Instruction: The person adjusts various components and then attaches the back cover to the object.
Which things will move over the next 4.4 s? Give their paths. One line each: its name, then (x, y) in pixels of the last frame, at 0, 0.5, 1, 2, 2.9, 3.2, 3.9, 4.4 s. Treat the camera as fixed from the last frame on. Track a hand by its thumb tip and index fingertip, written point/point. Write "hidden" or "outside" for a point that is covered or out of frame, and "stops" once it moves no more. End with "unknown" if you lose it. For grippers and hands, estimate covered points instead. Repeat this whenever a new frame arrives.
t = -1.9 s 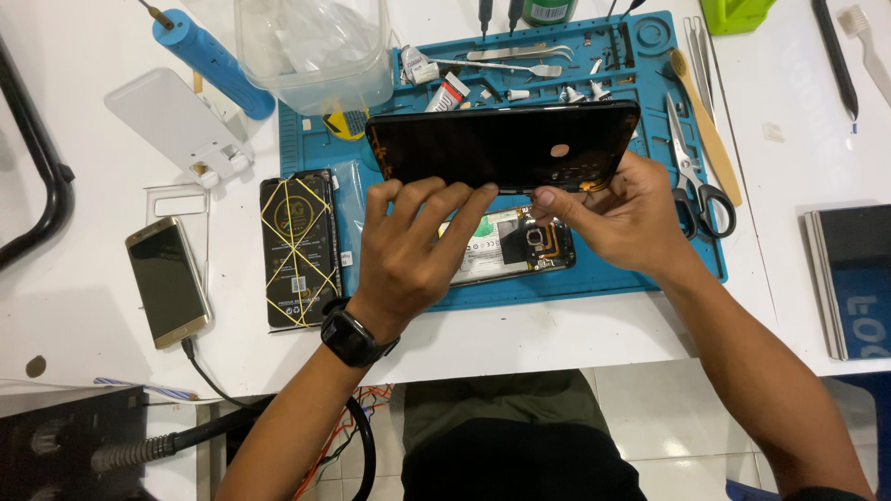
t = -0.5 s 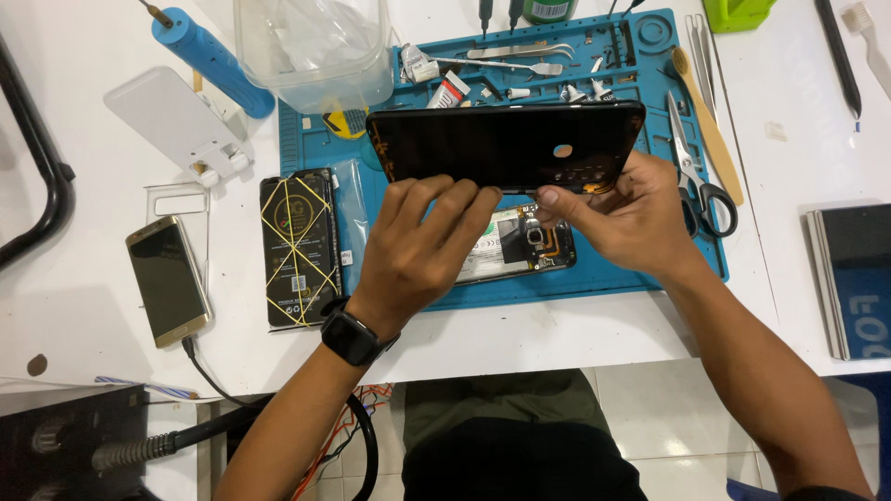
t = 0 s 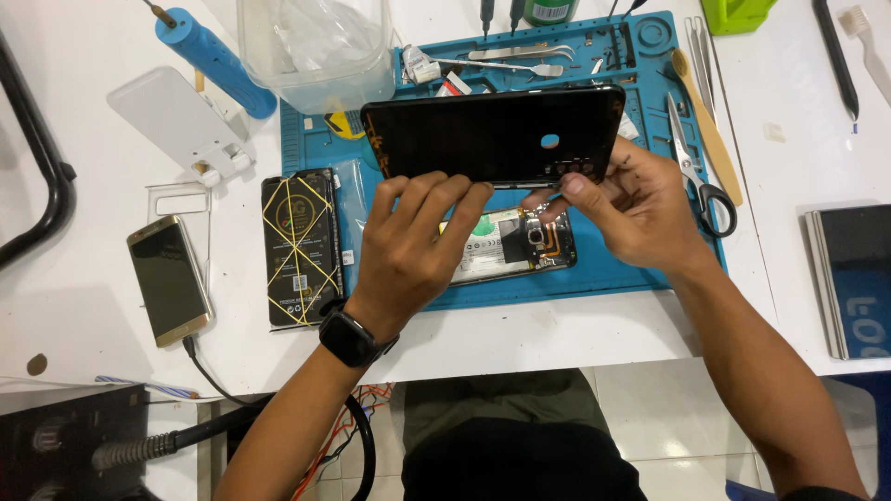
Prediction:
black phone back cover: (493, 136) (475, 145) (468, 153) (472, 147) (463, 165) (470, 170) stops
left hand: (470, 186)/(484, 191) (490, 195)/(527, 191) (479, 201)/(524, 197) (487, 197)/(520, 193) (479, 182)/(467, 130) (475, 171)/(491, 139) (480, 181)/(486, 138) (475, 180)/(485, 143)
right hand: (567, 180)/(548, 155) (561, 199)/(547, 152) (551, 208)/(535, 155) (557, 201)/(541, 153) (530, 193)/(528, 182) (537, 183)/(536, 180) (532, 192)/(525, 181) (532, 193)/(544, 188)

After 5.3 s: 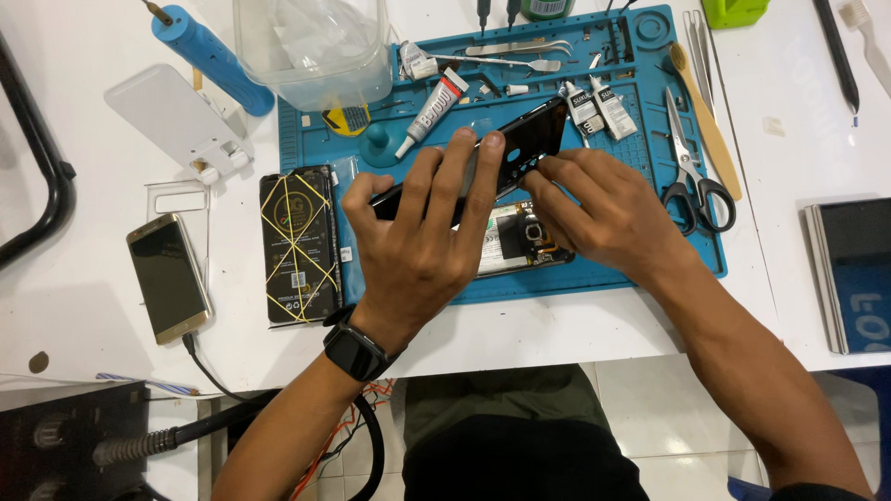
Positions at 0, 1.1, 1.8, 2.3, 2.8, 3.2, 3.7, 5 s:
left hand: (467, 172)/(495, 136) (462, 168)/(491, 142) (465, 173)/(495, 142) (490, 186)/(480, 139) (486, 194)/(471, 134) (489, 199)/(469, 136) (490, 198)/(457, 131) (497, 182)/(525, 182)
right hand: (531, 188)/(530, 178) (535, 180)/(539, 183) (534, 182)/(539, 180) (544, 181)/(555, 186) (546, 182)/(550, 185) (549, 184)/(539, 188) (547, 184)/(562, 186) (542, 187)/(544, 181)

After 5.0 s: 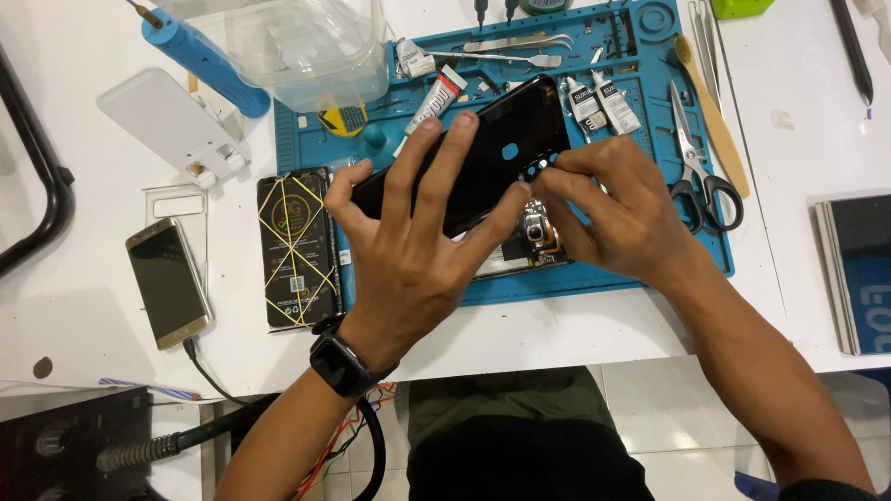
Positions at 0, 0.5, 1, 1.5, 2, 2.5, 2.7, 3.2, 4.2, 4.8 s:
black phone back cover: (465, 163) (465, 166) (469, 171) (469, 170) (468, 170) (471, 172) (466, 169) (465, 165) (484, 151) (481, 152)
left hand: (495, 185)/(523, 184) (503, 189)/(507, 197) (507, 189)/(511, 199) (507, 191)/(499, 205) (503, 192)/(503, 204) (511, 198)/(505, 197) (505, 195)/(499, 195) (509, 188)/(499, 198) (451, 172)/(448, 128) (448, 167)/(446, 142)
right hand: (541, 188)/(543, 181) (543, 187)/(538, 182) (544, 187)/(541, 182) (548, 187)/(542, 182) (548, 188)/(552, 182) (541, 188)/(541, 179) (533, 195)/(532, 178) (540, 194)/(534, 181) (576, 127)/(572, 111) (582, 114)/(570, 101)

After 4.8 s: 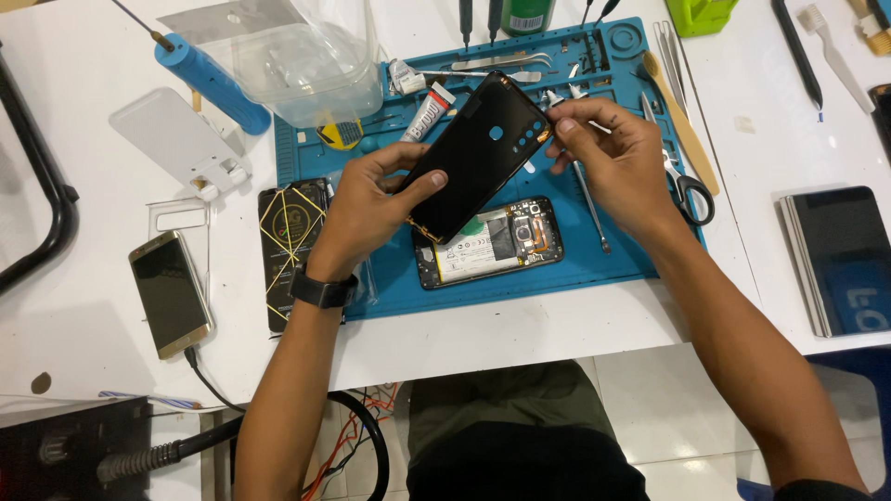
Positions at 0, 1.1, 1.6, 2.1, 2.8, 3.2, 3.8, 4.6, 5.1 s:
black phone back cover: (471, 159) (467, 156) (498, 171) (489, 214) (500, 236) stops
left hand: (441, 173)/(438, 151) (431, 154)/(436, 131) (467, 198)/(482, 185) (485, 274)/(470, 182) (491, 294)/(486, 202) (489, 287)/(483, 202) stops
right hand: (562, 122)/(550, 111) (576, 109)/(562, 128) (559, 157)/(546, 100) (566, 241)/(531, 109) (559, 267)/(522, 175) (547, 278)/(514, 198) stops

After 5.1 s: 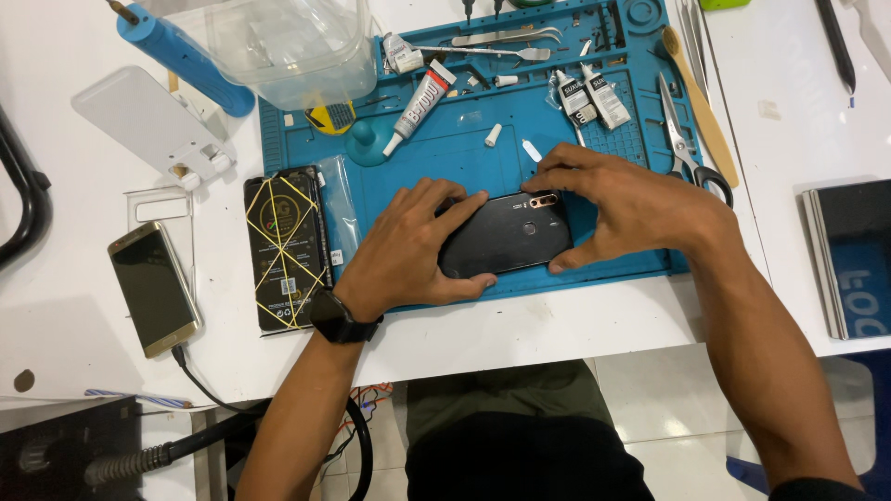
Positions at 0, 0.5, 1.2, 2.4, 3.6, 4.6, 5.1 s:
left hand: (494, 282)/(486, 196) (493, 282)/(484, 197) (494, 283)/(486, 194) (491, 282)/(486, 195) (488, 252)/(478, 191) (492, 281)/(492, 213) (494, 279)/(490, 218)
right hand: (559, 274)/(523, 193) (559, 274)/(524, 189) (558, 274)/(524, 188) (559, 271)/(522, 182) (566, 232)/(542, 174) (555, 274)/(528, 186) (565, 274)/(532, 188)

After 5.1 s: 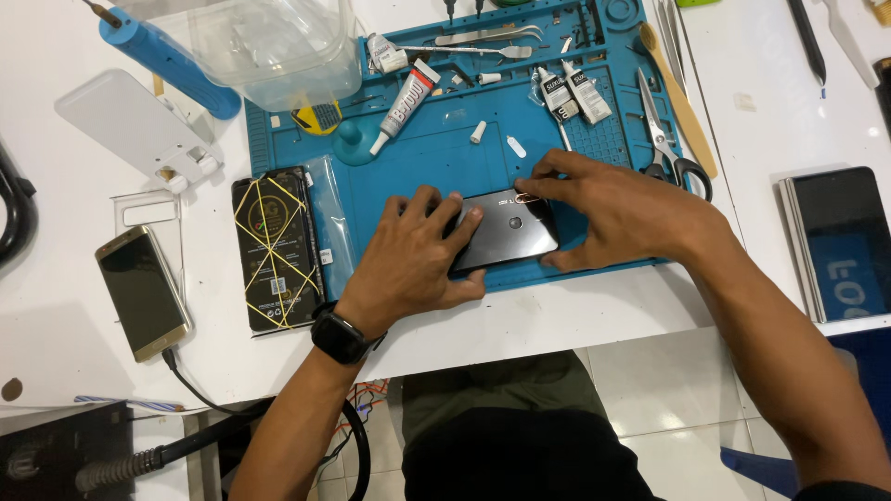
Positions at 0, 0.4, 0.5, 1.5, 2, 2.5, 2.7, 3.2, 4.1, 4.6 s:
black phone back cover: (491, 231) (490, 232) (491, 232) (484, 236) (483, 201) (494, 218) (504, 232) (506, 233) (502, 223) (492, 218)
opened smartphone body: hidden hidden hidden (484, 242) (486, 211) (495, 222) (505, 236) (507, 235) (503, 226) (492, 221)
left hand: (482, 273)/(476, 213) (481, 275)/(478, 215) (503, 281)/(482, 215) (497, 273)/(477, 203) (499, 218)/(481, 196) (505, 230)/(494, 216) (509, 238)/(503, 222) (511, 239)/(505, 228) (510, 234)/(502, 217) (484, 231)/(491, 215)
right hand: (552, 266)/(517, 183) (549, 269)/(513, 187) (550, 272)/(513, 191) (552, 283)/(529, 199) (545, 169)/(523, 179) (527, 214)/(522, 200) (527, 232)/(532, 215) (532, 232)/(533, 218) (553, 211)/(539, 203) (555, 199)/(540, 196)

